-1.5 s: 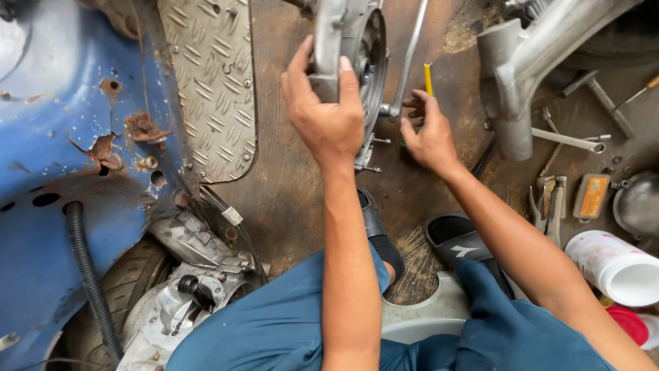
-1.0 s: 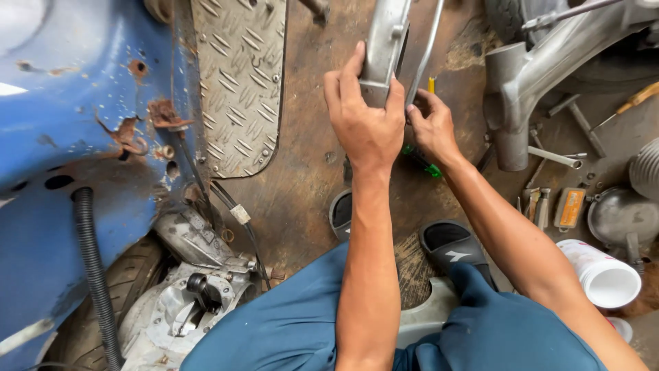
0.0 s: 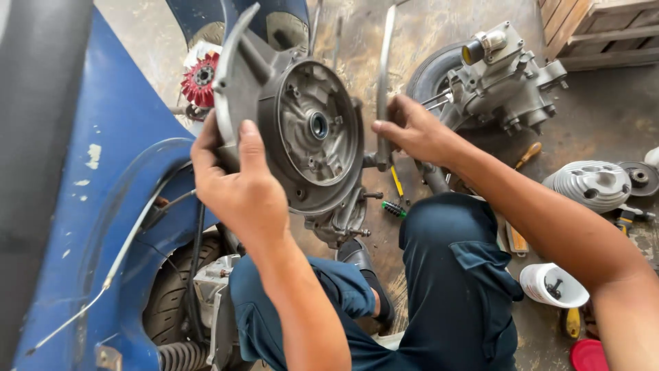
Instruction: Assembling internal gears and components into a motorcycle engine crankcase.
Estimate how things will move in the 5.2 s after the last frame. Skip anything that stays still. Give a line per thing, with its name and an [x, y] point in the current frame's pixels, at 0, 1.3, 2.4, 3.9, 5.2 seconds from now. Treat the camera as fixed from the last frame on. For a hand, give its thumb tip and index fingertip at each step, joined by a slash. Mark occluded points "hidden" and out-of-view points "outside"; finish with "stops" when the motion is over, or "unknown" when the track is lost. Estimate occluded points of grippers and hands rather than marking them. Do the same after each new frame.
grey metal crankcase half with kick-start lever: [304, 129] [382, 104] [375, 102] [363, 116] [365, 120]
left hand: [246, 130]/[221, 114] [264, 88]/[272, 52] [261, 120]/[285, 96] [278, 116]/[277, 105] [281, 118]/[282, 107]
right hand: [377, 125]/[383, 120] [499, 120]/[519, 116] [486, 115]/[504, 102] [450, 125]/[459, 125] [451, 118]/[456, 121]

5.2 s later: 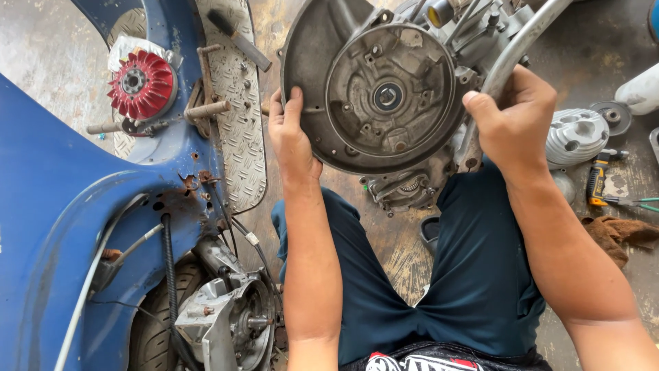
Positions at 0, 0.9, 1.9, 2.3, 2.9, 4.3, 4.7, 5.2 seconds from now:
grey metal crankcase half with kick-start lever: [383, 98] [370, 116] [361, 95] [362, 93] [366, 93] [352, 95] stops
left hand: [294, 95]/[295, 84] [283, 99]/[290, 90] [290, 109]/[272, 94] [302, 123]/[277, 107] [305, 131]/[282, 112] [286, 118]/[266, 104] [282, 115]/[260, 103] [283, 113]/[264, 107]
right hand: [478, 96]/[483, 99] [453, 116]/[463, 114] [460, 110]/[462, 115] [450, 104]/[450, 117] [450, 102]/[450, 111] [440, 108]/[446, 119] [438, 108]/[444, 118] [438, 106]/[442, 113]

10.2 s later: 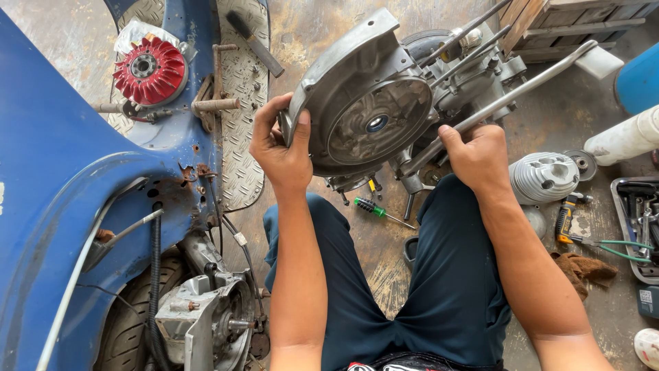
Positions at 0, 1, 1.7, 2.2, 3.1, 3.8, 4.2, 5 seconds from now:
grey metal crankcase half with kick-start lever: [366, 108] [368, 108] [362, 111] [361, 112] [369, 119] stops
left hand: [307, 112]/[288, 99] [312, 112]/[288, 97] [244, 113]/[273, 90] [245, 113]/[272, 94] [257, 108]/[279, 90] [267, 106]/[279, 88] [273, 110]/[278, 88] [271, 112]/[281, 97]
right hand: [444, 127]/[447, 143] [445, 126]/[449, 141] [453, 125]/[455, 134] [455, 123]/[456, 130] [471, 129]/[462, 134] [475, 137]/[463, 152] [475, 136]/[460, 153] [474, 131]/[462, 150]

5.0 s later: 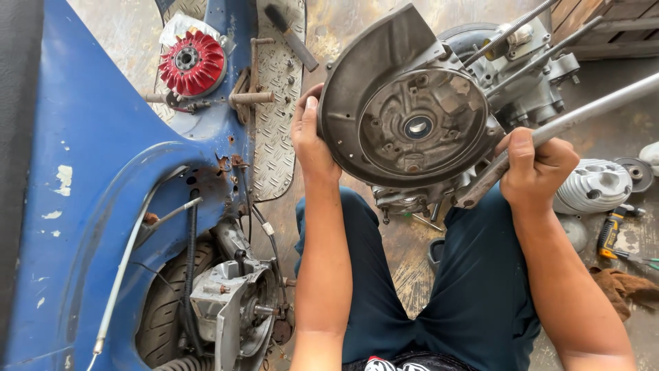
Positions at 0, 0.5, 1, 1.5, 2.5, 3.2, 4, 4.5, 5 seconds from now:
grey metal crankcase half with kick-start lever: [410, 118] [413, 120] [403, 126] [408, 123] [413, 130] [409, 135] [423, 139] [418, 146] [415, 144]
left hand: [310, 103]/[321, 89] [338, 96]/[334, 90] [353, 97]/[333, 110] [349, 100]/[337, 99] [353, 123]/[350, 101] [340, 90]/[343, 96] [363, 77]/[363, 99] [363, 82]/[364, 89] [360, 81]/[358, 89]
right hand: [521, 136]/[504, 154] [521, 141]/[502, 156] [499, 150]/[499, 177] [512, 147]/[498, 158] [538, 102]/[513, 129] [542, 119]/[550, 94] [598, 124]/[579, 110] [638, 166]/[613, 159] [605, 163]/[586, 127]

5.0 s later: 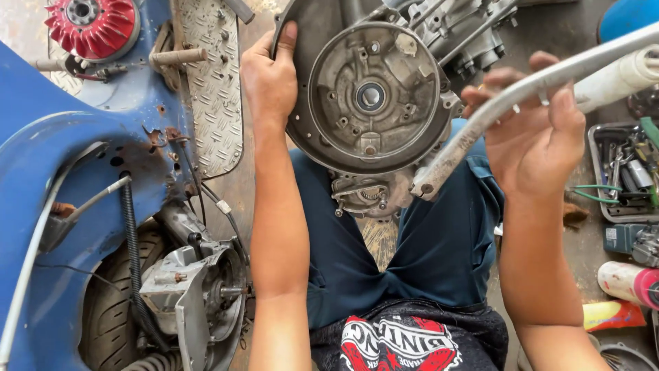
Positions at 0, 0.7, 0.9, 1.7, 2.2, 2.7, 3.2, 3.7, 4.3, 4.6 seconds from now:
grey metal crankcase half with kick-start lever: [366, 98] [371, 108] [372, 111] [372, 108] [378, 111] [373, 116] [378, 114] [381, 102] [382, 114] [362, 109]
left hand: [293, 28]/[294, 40] [301, 34]/[301, 44] [304, 33]/[303, 39] [303, 33]/[298, 38] [307, 35]/[301, 34] [308, 41]/[304, 37] [309, 40]/[304, 33] [374, 97]/[324, 47] [373, 156]/[358, 146] [298, 143]/[302, 129]
right hand: [562, 95]/[541, 58] [609, 189]/[603, 168] [605, 216]/[597, 137] [614, 180]/[603, 151] [593, 143]/[584, 73] [597, 202]/[586, 187] [484, 162]/[479, 98] [449, 138]/[463, 82] [448, 101]/[429, 51] [511, 86]/[500, 53]

